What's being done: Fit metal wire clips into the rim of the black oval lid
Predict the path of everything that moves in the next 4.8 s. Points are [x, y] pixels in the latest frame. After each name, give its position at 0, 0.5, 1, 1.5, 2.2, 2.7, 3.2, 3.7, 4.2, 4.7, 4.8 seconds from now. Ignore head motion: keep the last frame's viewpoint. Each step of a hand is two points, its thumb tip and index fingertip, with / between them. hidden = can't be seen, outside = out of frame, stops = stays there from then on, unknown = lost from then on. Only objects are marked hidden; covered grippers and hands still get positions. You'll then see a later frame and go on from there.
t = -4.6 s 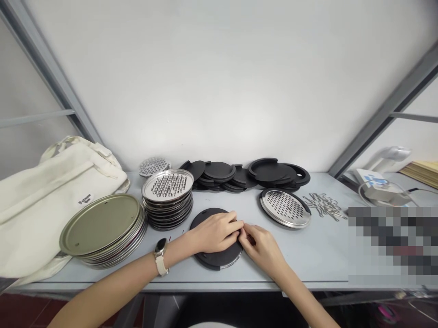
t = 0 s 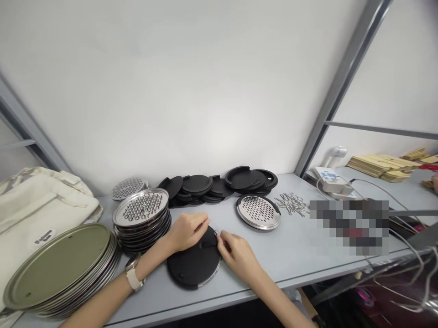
left hand: [207, 222]/[202, 231] [211, 249]/[206, 241] [212, 248]/[219, 237] [212, 248]/[219, 238] [212, 248]/[218, 239] [211, 248]/[216, 238] stops

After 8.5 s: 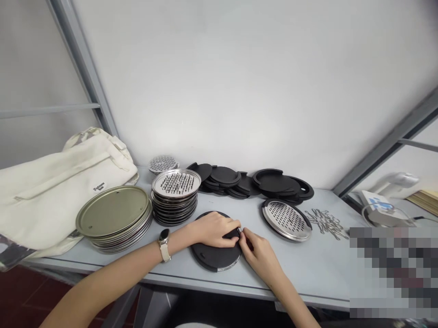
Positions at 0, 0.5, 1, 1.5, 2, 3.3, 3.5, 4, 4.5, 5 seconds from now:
right hand: [241, 235]/[245, 246] [241, 236]/[244, 246] [241, 236]/[245, 248] [241, 236]/[246, 248] [240, 236]/[246, 247] [239, 239]/[248, 249] [241, 240]/[250, 251] [241, 237]/[248, 249] [241, 233]/[243, 244] [242, 234]/[238, 238]

